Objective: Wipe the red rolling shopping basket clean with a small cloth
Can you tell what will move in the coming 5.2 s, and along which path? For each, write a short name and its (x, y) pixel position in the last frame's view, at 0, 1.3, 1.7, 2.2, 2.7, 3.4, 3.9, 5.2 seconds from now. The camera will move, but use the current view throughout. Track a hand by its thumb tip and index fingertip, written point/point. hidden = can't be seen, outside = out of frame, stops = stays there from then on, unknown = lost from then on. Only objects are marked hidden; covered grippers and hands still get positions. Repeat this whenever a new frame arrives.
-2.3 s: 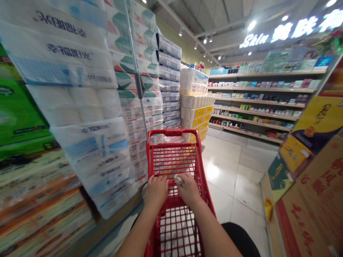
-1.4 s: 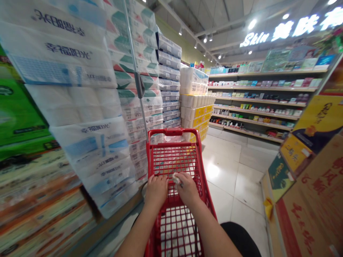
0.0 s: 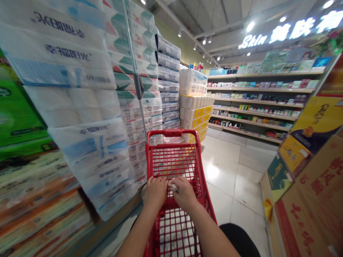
small white cloth: (173, 186) (174, 186) (175, 186) (180, 180) (179, 181) (182, 178) (182, 180) (176, 183)
right hand: (177, 188)/(170, 184) (177, 189)/(171, 185) (177, 189)/(172, 184) (181, 184)/(176, 177) (181, 185)/(176, 178) (184, 182)/(179, 175) (184, 182)/(180, 177) (180, 185)/(174, 178)

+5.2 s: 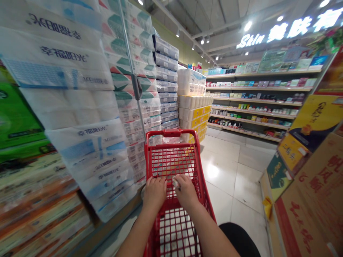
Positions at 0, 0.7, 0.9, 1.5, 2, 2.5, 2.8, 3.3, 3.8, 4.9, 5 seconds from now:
small white cloth: (175, 183) (185, 175) (181, 177) (183, 176) (180, 179) (187, 174) (183, 178) (185, 174) (178, 181) (182, 175) (183, 174)
right hand: (179, 185)/(173, 178) (187, 178)/(182, 169) (184, 181)/(179, 172) (187, 179)/(181, 171) (185, 180)/(178, 174) (188, 178)/(183, 170) (185, 180)/(179, 172) (187, 181)/(183, 168) (182, 184)/(175, 174) (183, 183)/(178, 174) (185, 183)/(180, 173)

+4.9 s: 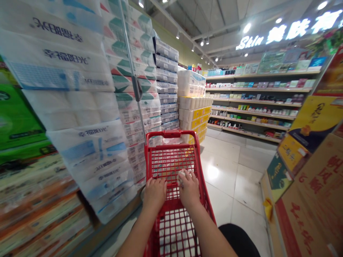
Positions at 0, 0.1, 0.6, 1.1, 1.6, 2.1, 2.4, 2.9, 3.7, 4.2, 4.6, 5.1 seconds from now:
small white cloth: (182, 176) (183, 175) (186, 174) (184, 175) (183, 179) (178, 182) (177, 184) (180, 179) (180, 180) (176, 184) (176, 184) (182, 178)
right hand: (183, 184)/(178, 175) (185, 184)/(180, 174) (189, 180)/(184, 168) (185, 181)/(180, 173) (186, 184)/(181, 173) (182, 187)/(175, 176) (181, 188)/(173, 178) (183, 185)/(176, 174) (183, 186)/(175, 176) (180, 189)/(173, 179) (181, 188)/(173, 178) (185, 184)/(178, 175)

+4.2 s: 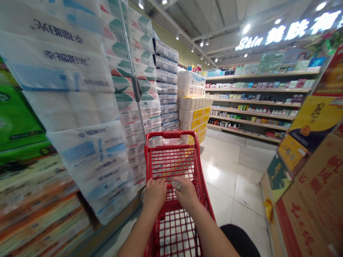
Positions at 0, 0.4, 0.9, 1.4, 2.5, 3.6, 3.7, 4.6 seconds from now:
small white cloth: (176, 184) (176, 184) (182, 178) (179, 183) (177, 184) (181, 179) (183, 178) (175, 186)
right hand: (180, 189)/(173, 180) (181, 188)/(173, 179) (185, 185)/(178, 176) (182, 187)/(175, 179) (180, 187)/(174, 180) (184, 183)/(179, 174) (185, 182)/(180, 174) (180, 188)/(171, 182)

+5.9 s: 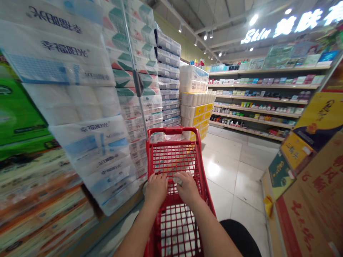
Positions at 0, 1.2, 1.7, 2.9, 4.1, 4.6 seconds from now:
small white cloth: (177, 180) (179, 176) (185, 173) (179, 175) (185, 172) (179, 178)
right hand: (181, 183)/(173, 177) (183, 180)/(175, 173) (186, 177)/(180, 169) (183, 180)/(175, 174) (186, 174)/(181, 170) (182, 183)/(177, 171)

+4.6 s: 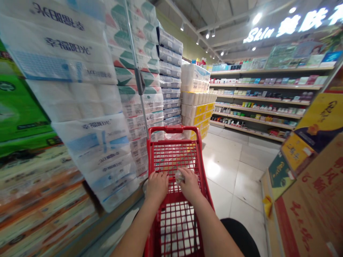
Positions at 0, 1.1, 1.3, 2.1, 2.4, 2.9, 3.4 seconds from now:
right hand: (183, 182)/(177, 169) (183, 175)/(181, 168) (181, 182)/(182, 165) (174, 186)/(169, 175) (181, 184)/(174, 172) (184, 177)/(178, 167) (183, 179)/(176, 174)

